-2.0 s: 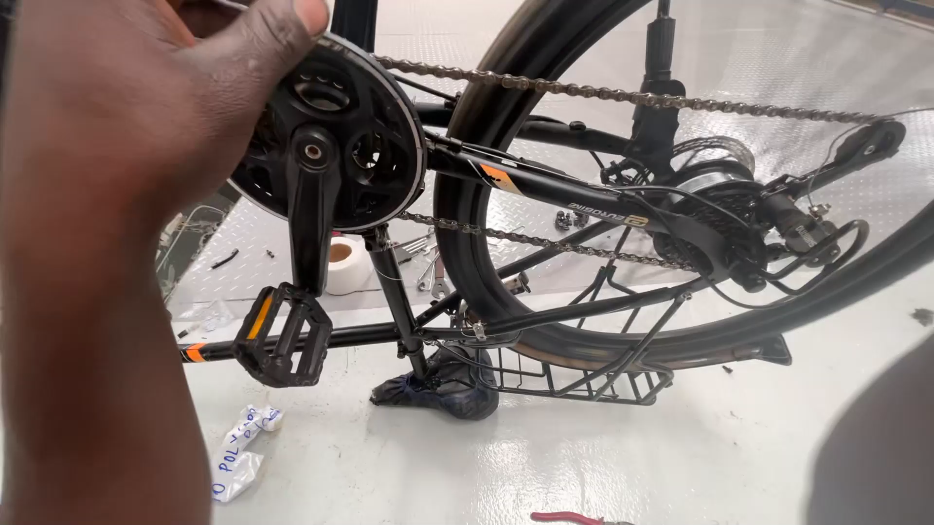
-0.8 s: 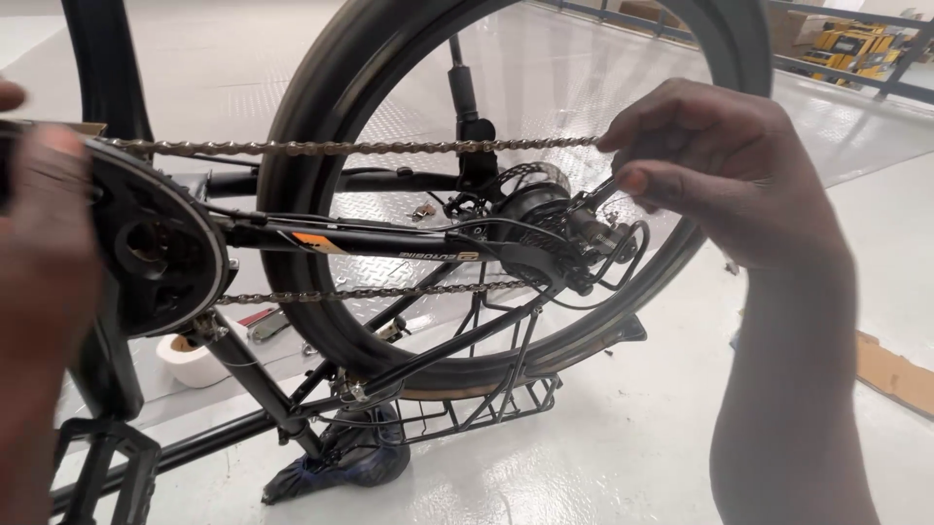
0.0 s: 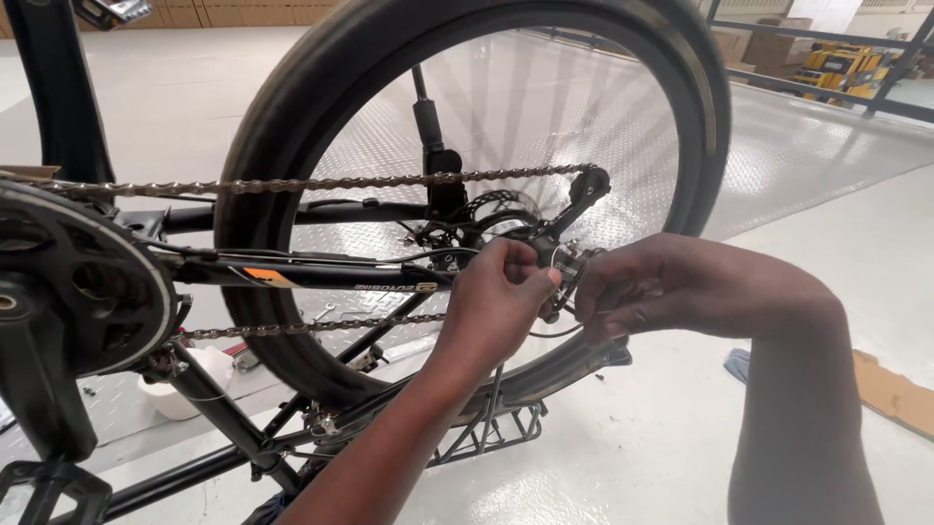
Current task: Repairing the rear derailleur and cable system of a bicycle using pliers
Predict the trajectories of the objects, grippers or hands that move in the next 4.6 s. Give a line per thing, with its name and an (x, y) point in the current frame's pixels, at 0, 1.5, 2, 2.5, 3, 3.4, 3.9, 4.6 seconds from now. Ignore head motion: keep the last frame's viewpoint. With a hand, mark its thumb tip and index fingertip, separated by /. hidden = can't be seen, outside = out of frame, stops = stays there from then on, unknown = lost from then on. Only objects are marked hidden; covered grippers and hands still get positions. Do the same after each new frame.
thin steel derailleur cable: (560, 260) (579, 264) (569, 246) (585, 253) (550, 230) (552, 238) (549, 235) (557, 230)
left hand: (553, 269)/(537, 262) (570, 250)/(538, 249) (550, 232)/(509, 255) (576, 266)/(540, 285) (552, 260)/(544, 258) (538, 264)/(547, 250) (552, 258)/(554, 260) (551, 247)/(550, 246)
right hand: (596, 330)/(580, 331) (616, 213)/(654, 206) (638, 198)/(684, 201) (601, 221)/(580, 212) (586, 220)/(552, 228) (574, 221)/(546, 235) (579, 203)/(544, 230) (586, 204)/(553, 232)

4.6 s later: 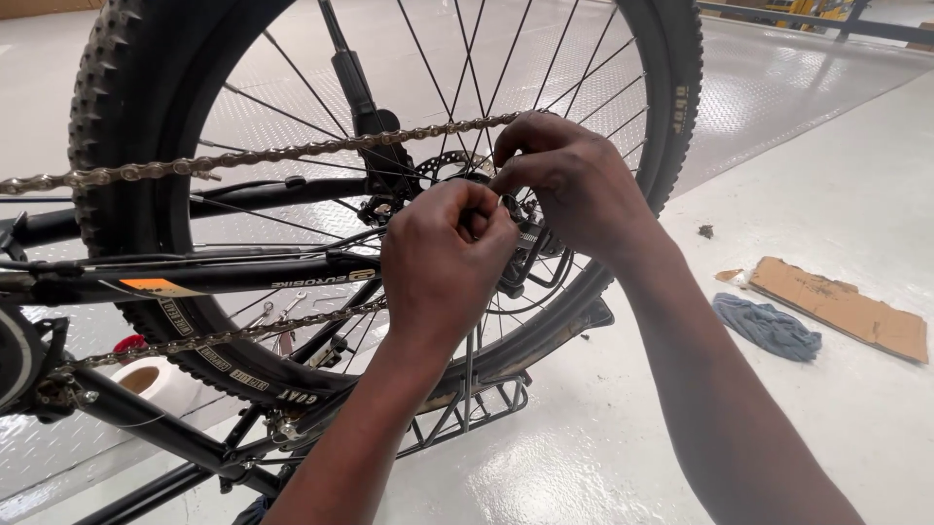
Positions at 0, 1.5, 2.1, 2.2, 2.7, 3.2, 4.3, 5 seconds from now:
thin steel derailleur cable: (499, 195) (496, 189) (483, 192) (483, 195) (479, 191) (476, 193) (528, 191) (551, 165)
left hand: (494, 216)/(494, 215) (486, 190)/(485, 184) (461, 201)/(472, 212) (458, 201)/(472, 213) (440, 185)/(451, 197) (434, 187)/(444, 195) (554, 227)/(520, 200) (541, 187)/(529, 195)
right hand: (534, 161)/(498, 198) (510, 185)/(491, 193) (510, 196)/(504, 184) (514, 191)/(507, 180) (520, 203)/(519, 198) (532, 218)/(531, 216) (531, 186)/(526, 197) (531, 172)/(547, 173)

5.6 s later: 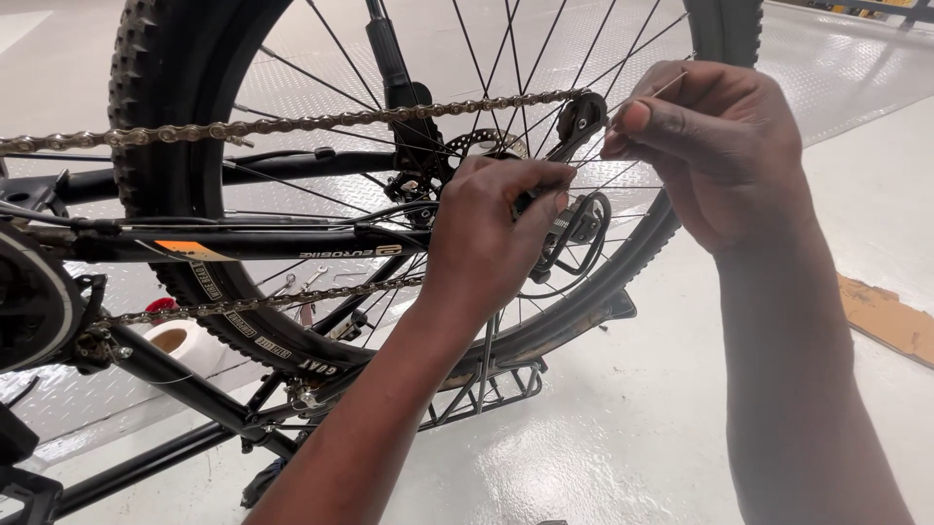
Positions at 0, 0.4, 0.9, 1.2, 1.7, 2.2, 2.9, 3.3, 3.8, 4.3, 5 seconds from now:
thin steel derailleur cable: (595, 143) (581, 158) (604, 181) (591, 199) (577, 191) (562, 174) (567, 167) (561, 169) (532, 177) (537, 192) (538, 199)
left hand: (562, 195)/(571, 174) (553, 195)/(563, 190) (558, 203)/(557, 203) (552, 196)/(554, 199) (543, 188)/(544, 195) (545, 191)/(547, 195) (557, 178)/(557, 169) (547, 176)/(534, 180) (493, 194)/(477, 215) (512, 209)/(499, 218) (524, 197)/(513, 204)
right hand: (621, 117)/(623, 117) (610, 104)/(605, 123) (631, 137)/(618, 141) (598, 175)/(595, 187) (587, 173)/(594, 199) (568, 156)/(567, 155) (581, 155)/(575, 147) (578, 153)/(573, 145) (565, 188)/(558, 180) (561, 173)/(563, 180) (559, 189)/(557, 197)

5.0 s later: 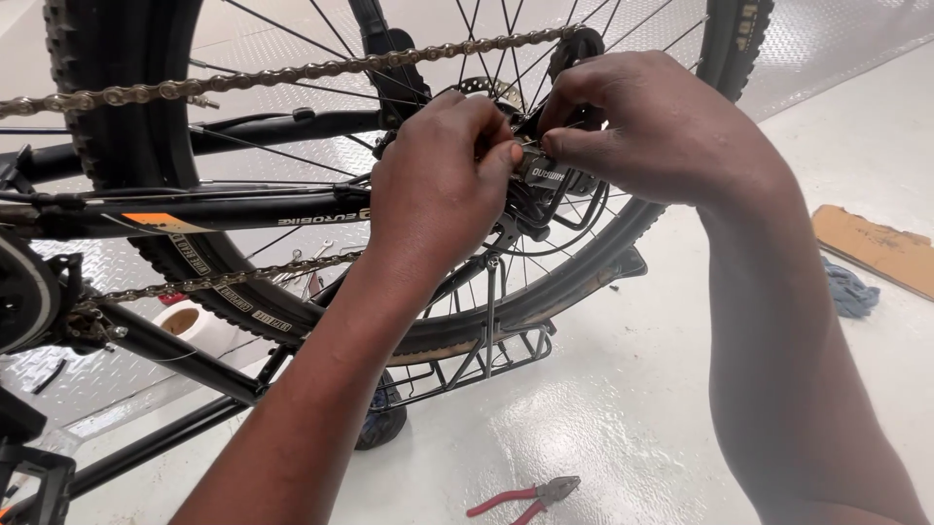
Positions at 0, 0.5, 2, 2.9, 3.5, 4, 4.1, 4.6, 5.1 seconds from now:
thin steel derailleur cable: (528, 144) (513, 138) (593, 114) (563, 134) (557, 119) (557, 117) (564, 107) (555, 116) (541, 108)
left hand: (513, 144)/(501, 152) (475, 149)/(466, 163) (567, 139)/(557, 138) (542, 134)/(530, 138) (530, 118)/(527, 122) (533, 118)/(524, 124) (531, 119)/(523, 126) (527, 122)/(523, 127) (522, 116)/(520, 114)
right hand: (550, 132)/(549, 142) (558, 140)/(542, 143) (620, 39)/(624, 26) (612, 122)/(577, 147) (584, 114)/(559, 99) (584, 114)/(562, 105) (599, 92)/(581, 70) (593, 108)/(582, 112) (553, 96)/(564, 97)

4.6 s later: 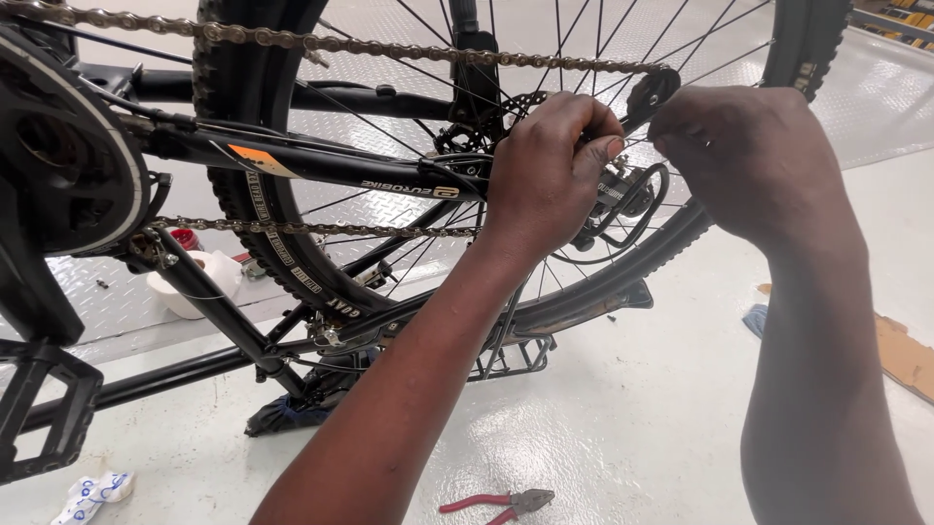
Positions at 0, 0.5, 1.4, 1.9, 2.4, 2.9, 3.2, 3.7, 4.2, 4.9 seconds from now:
thin steel derailleur cable: (636, 141) (628, 132) (633, 141) (626, 148) (621, 151) (595, 155) (623, 160) (609, 141) (627, 145) (635, 141)
left hand: (611, 142)/(607, 145) (607, 135)/(606, 133) (621, 140)/(622, 137) (595, 147)/(604, 148) (558, 159)/(578, 138) (534, 166)/(548, 148) (605, 167)/(590, 173) (558, 138)/(572, 102) (598, 157)/(619, 144) (630, 149)/(615, 165)
right hand: (670, 141)/(659, 143) (644, 123)/(652, 126) (640, 151)/(655, 142) (655, 150)/(654, 154) (657, 152)/(646, 154) (627, 161)/(619, 155) (650, 160)/(640, 169) (635, 145)/(627, 137) (641, 150)/(636, 141) (640, 140)/(639, 141)

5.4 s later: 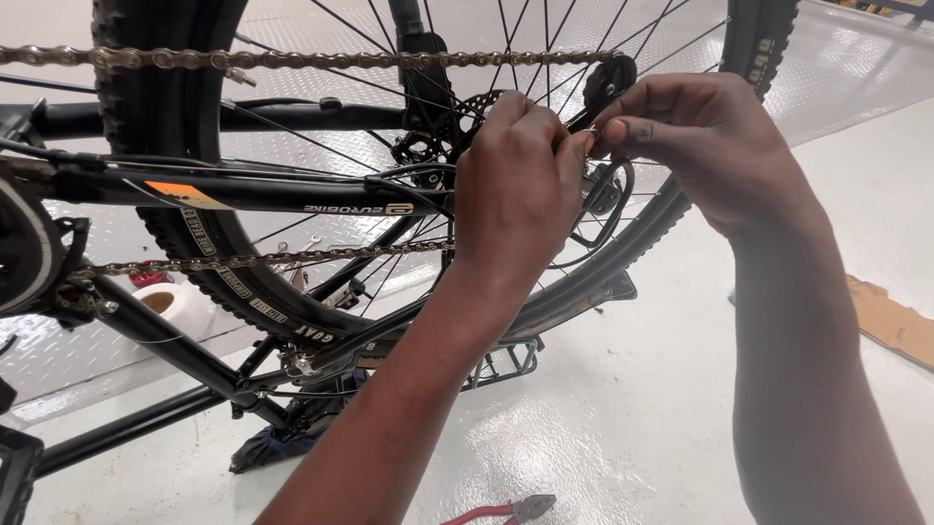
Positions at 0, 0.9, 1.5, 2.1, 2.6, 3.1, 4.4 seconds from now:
left hand: (587, 136)/(562, 154) (586, 141)/(583, 144) (579, 150)/(583, 150) (578, 145)/(591, 145) (571, 138)/(581, 134) (572, 128)/(566, 137) (548, 144)/(586, 139)
right hand: (603, 134)/(597, 128) (617, 93)/(624, 110) (623, 129)/(610, 135) (581, 173)/(585, 139) (574, 149)/(589, 139) (587, 133)/(600, 134) (583, 159)/(582, 138)

